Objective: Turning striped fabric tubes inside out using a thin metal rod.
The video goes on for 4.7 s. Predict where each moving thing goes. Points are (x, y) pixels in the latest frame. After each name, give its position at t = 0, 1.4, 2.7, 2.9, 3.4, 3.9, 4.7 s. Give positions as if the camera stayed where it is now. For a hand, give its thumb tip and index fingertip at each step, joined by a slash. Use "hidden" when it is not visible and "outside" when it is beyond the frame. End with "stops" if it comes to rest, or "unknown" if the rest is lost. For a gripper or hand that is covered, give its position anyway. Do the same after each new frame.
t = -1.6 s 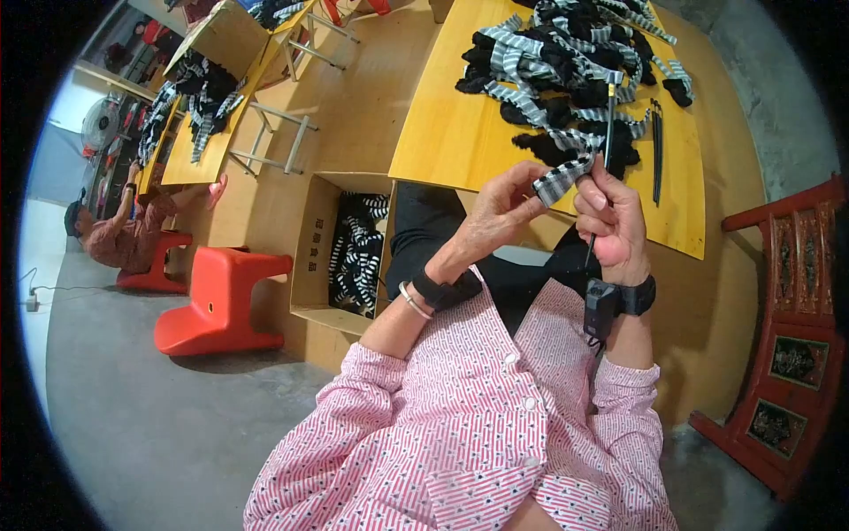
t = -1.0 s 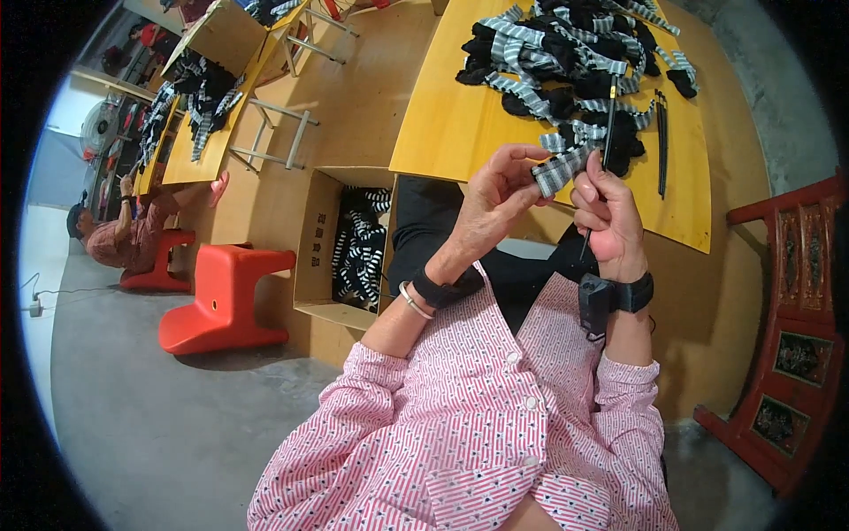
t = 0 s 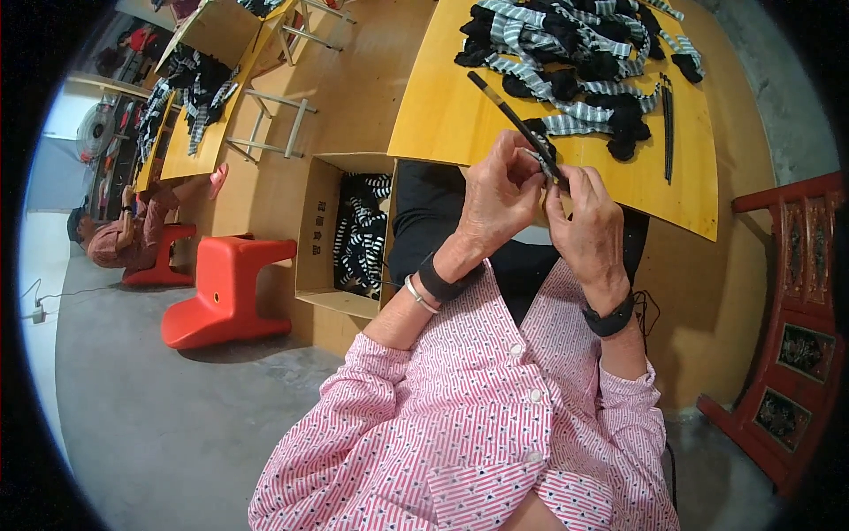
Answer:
black-and-white striped fabric tube with black end: (541, 154) (542, 151) (547, 174) (554, 171) (550, 169) (537, 169) (542, 176)
thin black rod with gold band: (521, 129) (568, 139) (566, 139) (578, 135) (582, 138) (567, 141) (564, 140)
left hand: (540, 181)/(535, 150) (542, 187)/(540, 163) (536, 171)/(536, 175) (544, 174)/(547, 163) (543, 180)/(546, 168) (535, 191)/(536, 193) (536, 160)/(538, 168)
right hand: (556, 189)/(564, 173) (564, 182)/(555, 179) (565, 187)/(552, 187) (571, 182)/(557, 180) (569, 180)/(559, 177) (558, 191)/(551, 187) (552, 178)/(553, 182)

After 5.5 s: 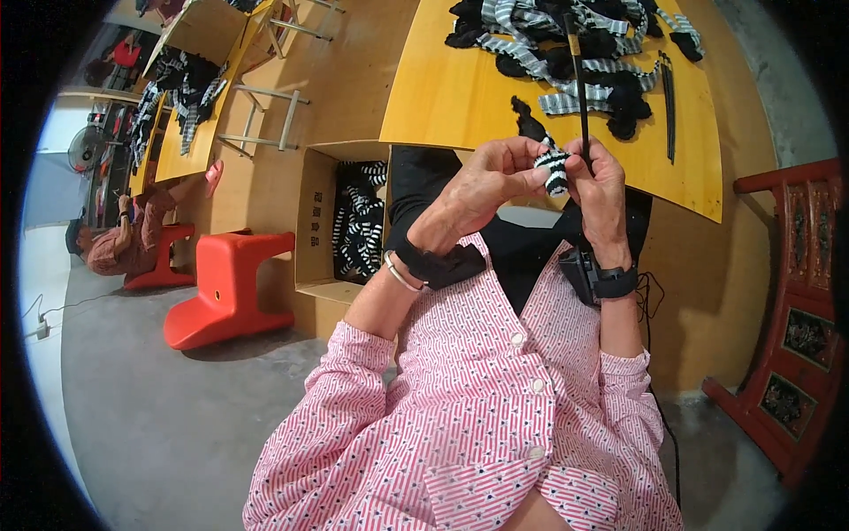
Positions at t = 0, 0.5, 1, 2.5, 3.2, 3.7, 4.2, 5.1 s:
black-and-white striped fabric tube with black end: (549, 154) (546, 160) (554, 159) (547, 158) (549, 149) (550, 154) (548, 166) (554, 171)
left hand: (546, 171)/(551, 161) (539, 158)/(533, 162) (541, 158)/(535, 155) (535, 156)/(529, 156) (537, 151)/(530, 153) (538, 149)/(532, 152) (542, 156)/(534, 152) (547, 179)/(553, 161)

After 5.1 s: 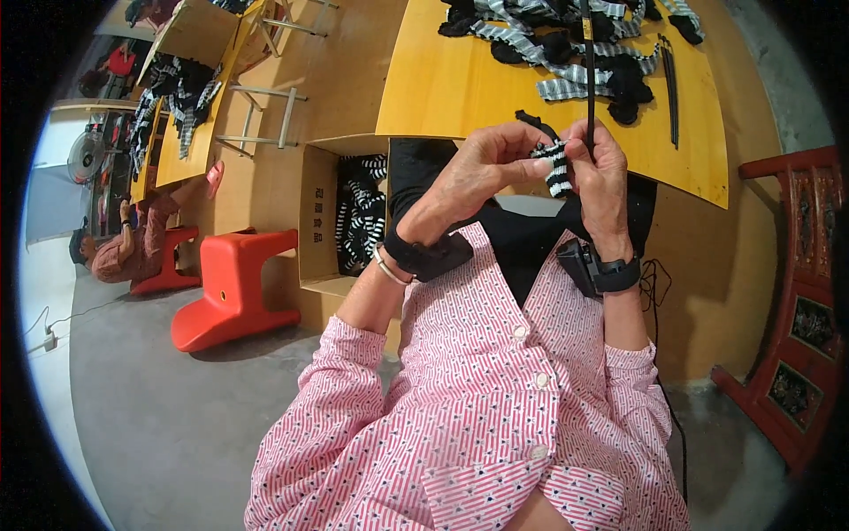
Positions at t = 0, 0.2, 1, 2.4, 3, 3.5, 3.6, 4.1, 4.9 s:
black-and-white striped fabric tube with black end: (554, 158) (554, 166) (544, 149) (543, 157) (527, 122) (499, 120) (489, 98) (465, 42) outside
thin black rod with gold band: (590, 100) (585, 101) (569, 106) (563, 107) (568, 84) (499, 97) (522, 93) (543, 104) (536, 64)
left hand: (547, 167)/(553, 148) (545, 177)/(554, 163) (539, 155)/(532, 152) (535, 144)/(537, 141) (506, 88)/(529, 97) (495, 67)/(505, 80) (472, 51)/(496, 67) (436, 5)/(475, 15) outside
right hand: (567, 135)/(570, 144) (563, 140)/(565, 145) (565, 140)/(559, 144) (563, 144)/(551, 149) (549, 115)/(544, 119) (525, 134)/(531, 126) (544, 130)/(541, 127) (583, 141)/(570, 121) (553, 86)/(546, 91)

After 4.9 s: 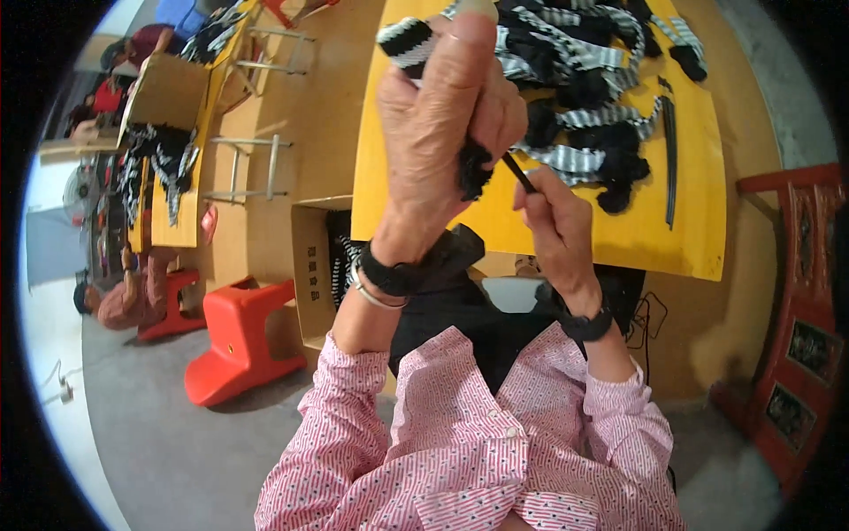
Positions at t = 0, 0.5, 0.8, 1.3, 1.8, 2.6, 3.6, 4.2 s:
black-and-white striped fabric tube with black end: (431, 73) (524, 76) (539, 62) (604, 159) (579, 178) (598, 162) (600, 161) (567, 164)
left hand: (462, 30)/(488, 85) (615, 92)/(596, 92) (599, 69)/(586, 83) (656, 190)/(618, 167) (616, 185)/(596, 154) (666, 138)/(633, 95) (626, 133)/(611, 108) (581, 161)/(586, 147)
right hand: (531, 193)/(523, 199) (532, 177)/(527, 171) (528, 163)/(525, 157) (547, 193)/(536, 176) (536, 197)/(527, 189) (549, 225)/(549, 198) (539, 230)/(548, 198) (538, 213)/(541, 189)

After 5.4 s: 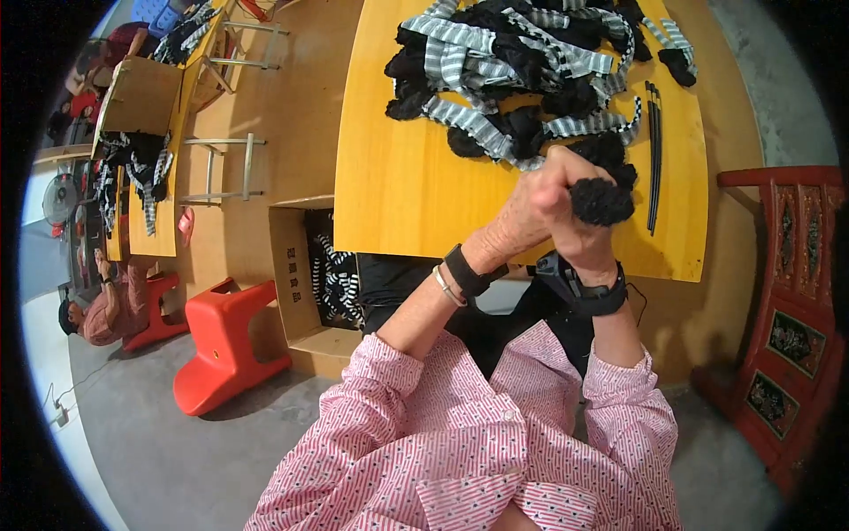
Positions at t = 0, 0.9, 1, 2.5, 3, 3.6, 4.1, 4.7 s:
black-and-white striped fabric tube with black end: (597, 203) (621, 198) (617, 196) (579, 242) (595, 254) (596, 266) (565, 272) (573, 261)
left hand: (586, 205)/(579, 184) (548, 245)/(538, 256) (543, 246)/(536, 259) (508, 294)/(513, 305) (508, 303)/(508, 329) (502, 309)/(497, 327) (496, 306)/(488, 323) (501, 301)/(501, 314)
right hand: (517, 202)/(541, 197) (696, 191)/(639, 139) (703, 200)/(641, 137) (656, 247)/(571, 230) (691, 265)/(606, 191) (714, 220)/(656, 211) (668, 211)/(634, 225) (660, 232)/(597, 236)

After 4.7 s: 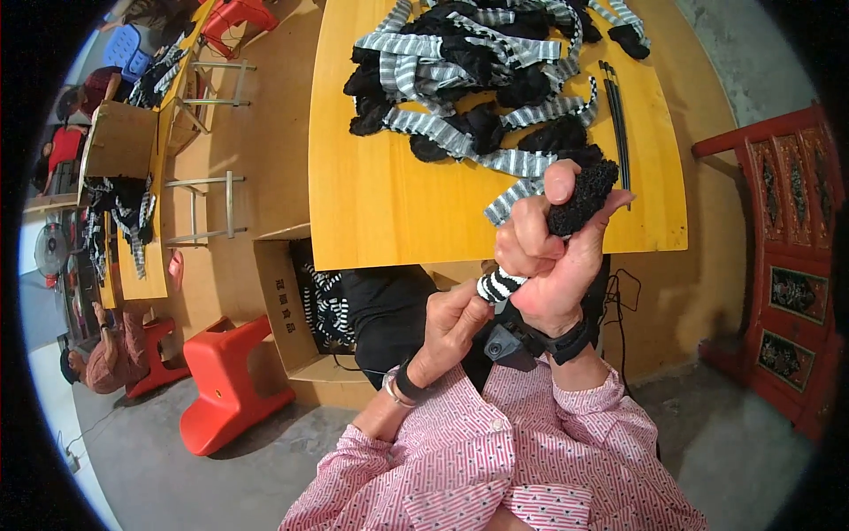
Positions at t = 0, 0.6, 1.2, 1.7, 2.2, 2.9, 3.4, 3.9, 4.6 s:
black-and-white striped fabric tube with black end: (547, 242) (556, 237) (542, 244) (537, 240) (554, 220) (527, 224) (503, 187) (439, 222) (432, 199)
left hand: (483, 296)/(487, 311) (491, 297)/(483, 303) (481, 299)/(474, 303) (483, 293)/(480, 301) (475, 289)/(477, 311) (475, 285)/(473, 297) (468, 267)/(482, 282) (361, 188)/(442, 177) (330, 163)/(399, 141)
right hand: (627, 193)/(561, 206) (689, 195)/(601, 171) (621, 161)/(586, 204) (594, 179)/(551, 222) (675, 168)/(581, 126) (608, 166)/(532, 185) (496, 225)/(472, 240) (462, 255)/(461, 275) (499, 274)/(495, 239)

